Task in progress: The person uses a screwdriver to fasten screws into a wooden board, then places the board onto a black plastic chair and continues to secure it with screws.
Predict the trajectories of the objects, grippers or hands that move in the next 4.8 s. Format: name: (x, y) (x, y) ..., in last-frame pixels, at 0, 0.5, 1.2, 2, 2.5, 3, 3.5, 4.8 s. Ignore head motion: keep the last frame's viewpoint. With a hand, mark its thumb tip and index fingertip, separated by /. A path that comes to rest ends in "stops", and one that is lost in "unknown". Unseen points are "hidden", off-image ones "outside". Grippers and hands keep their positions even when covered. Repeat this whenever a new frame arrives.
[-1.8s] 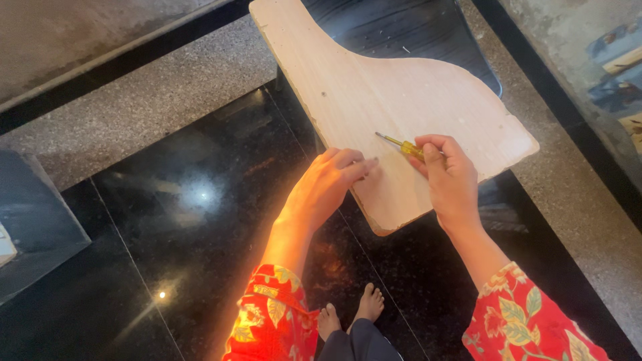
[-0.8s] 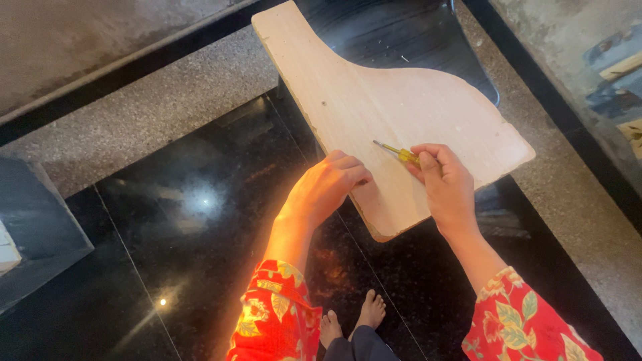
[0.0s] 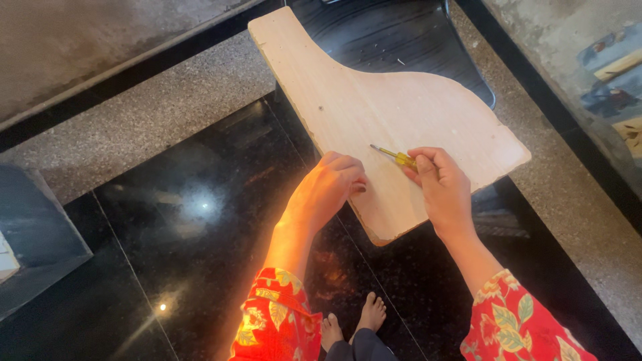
left hand: (362, 190)/(360, 182) (357, 190)/(365, 183) (356, 192)/(366, 182) (364, 197)/(364, 160) (370, 203)/(371, 173) (360, 194)/(364, 178) (373, 191)/(363, 183) (384, 189)/(368, 186)
right hand: (419, 158)/(410, 156) (418, 159)/(409, 157) (418, 160)/(408, 158) (414, 160)/(409, 155) (407, 170)/(410, 164) (404, 166)/(407, 161) (408, 161)/(408, 147) (401, 165)/(402, 145)

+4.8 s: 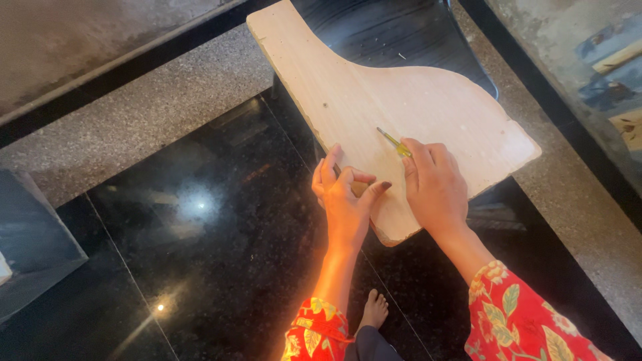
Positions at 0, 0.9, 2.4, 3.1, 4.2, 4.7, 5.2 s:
curved wooden board: (394, 130) (394, 130) (394, 130) (394, 130) (395, 114) (388, 134) (392, 128)
yellow-handled screwdriver: (400, 147) (397, 143) (439, 28) (414, 57) (397, 64) stops
left hand: (388, 186)/(371, 184) (392, 165)/(366, 162) (409, 15)/(410, 18) (387, 61)/(385, 63) (349, 71)/(319, 46) (353, 152)/(298, 137) (353, 155)/(334, 156)
right hand: (405, 162)/(406, 142) (403, 162)/(404, 140) (451, 35)/(439, 45) (417, 62)/(420, 55) (402, 70)/(392, 70) (444, 95)/(436, 108) (448, 96)/(443, 113)

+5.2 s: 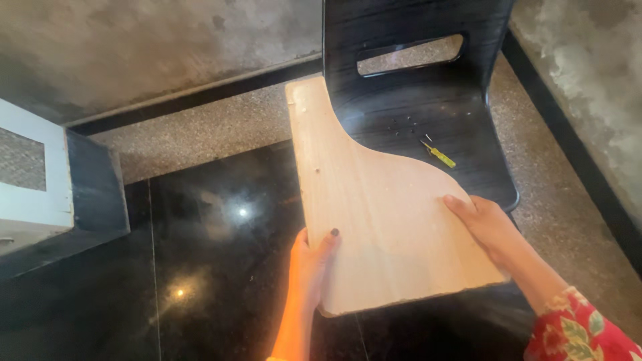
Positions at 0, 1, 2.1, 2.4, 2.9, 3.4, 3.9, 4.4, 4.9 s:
curved wooden board: (381, 216) (297, 248) (192, 285) (224, 288) (252, 293) (263, 286) (266, 293) (249, 310) (249, 310)
left hand: (336, 232)/(325, 226) (231, 276)/(234, 261) (156, 314)/(155, 306) (199, 304)/(194, 299) (233, 304)/(235, 299) (247, 298)/(245, 296) (261, 293)/(253, 282) (307, 321)/(305, 297) (369, 311)/(370, 302)
right hand: (447, 199)/(446, 211) (373, 217)/(371, 224) (269, 266)/(265, 241) (293, 271)/(285, 258) (306, 288)/(300, 274) (314, 292)/(310, 279) (318, 282)/(317, 271) (464, 290)/(456, 282) (422, 299)/(413, 288)

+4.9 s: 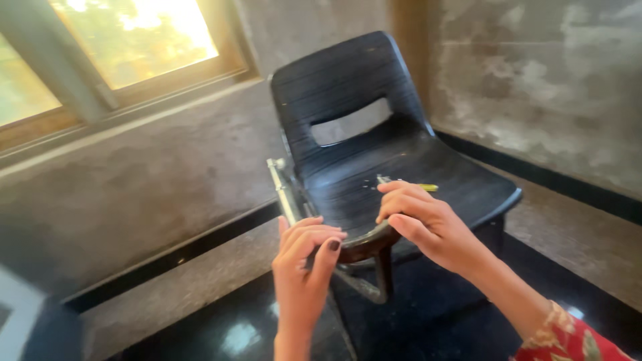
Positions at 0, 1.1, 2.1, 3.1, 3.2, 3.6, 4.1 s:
left hand: (334, 237)/(338, 239) (328, 242)/(339, 247) (415, 233)/(395, 211) (281, 241)/(273, 227) (279, 244)/(274, 231) (316, 277)/(304, 264) (341, 264)/(318, 240)
right hand: (392, 218)/(384, 220) (475, 219)/(471, 193) (473, 233)/(466, 201) (393, 262)/(376, 227) (363, 276)/(351, 236) (385, 230)/(382, 208) unknown

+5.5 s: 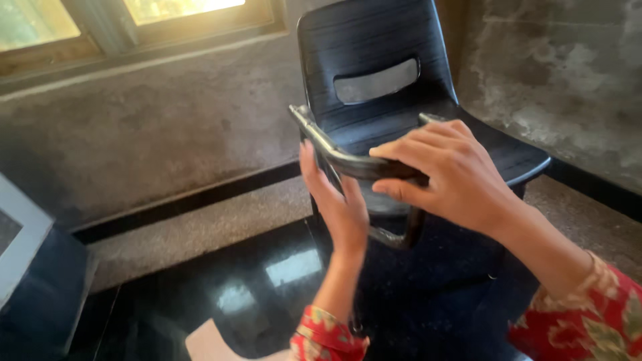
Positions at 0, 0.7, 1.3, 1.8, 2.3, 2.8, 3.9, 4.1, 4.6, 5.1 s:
curved wooden board: (216, 349) (216, 349) (216, 349) (216, 349) outside outside (252, 296) (241, 263) (232, 174) (364, 96)
left hand: (351, 173)/(320, 149) (377, 180)/(353, 154) (359, 210)/(334, 167) (258, 334)/(245, 318) outside outside (171, 359)/(175, 353) (147, 345)/(153, 335) (105, 286)/(132, 265) (283, 143)/(292, 158)
right hand: (378, 191)/(382, 155) (386, 188)/(394, 156) (389, 208)/(388, 160) (329, 318)/(321, 303) outside/(356, 342) (336, 350)/outside (317, 272)/(326, 284) (320, 248)/(327, 259) (385, 149)/(381, 161) (538, 43)/(522, 49)

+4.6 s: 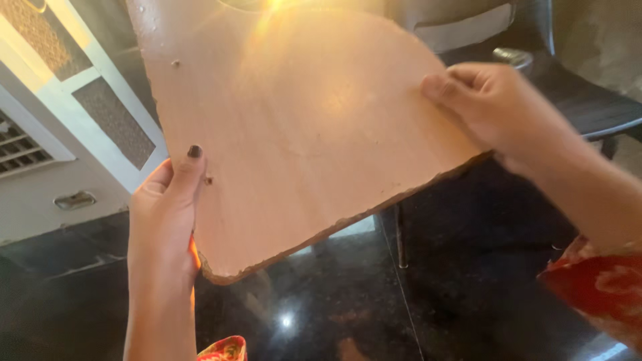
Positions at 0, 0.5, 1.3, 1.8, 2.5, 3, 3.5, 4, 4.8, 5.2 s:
curved wooden board: (296, 115) (465, 34) (485, 67) (492, 57) (503, 42) (494, 45) (462, 49) (463, 37) (480, 90) (481, 79)
left hand: (191, 153)/(209, 150) (331, 67)/(340, 86) (353, 83)/(364, 89) (358, 72)/(381, 67) (376, 73)/(392, 68) (385, 75)/(386, 76) (392, 79)/(380, 74) (388, 71)/(375, 60) (407, 100)/(410, 101) (385, 84)/(377, 85)
right hand: (428, 85)/(426, 101) outside (616, 24)/(601, 43) (498, 125)/(462, 52) (509, 108)/(478, 65) (447, 150)/(406, 81) (438, 129)/(409, 80) (432, 150)/(409, 74) (383, 121)/(405, 79) (387, 113)/(402, 71)

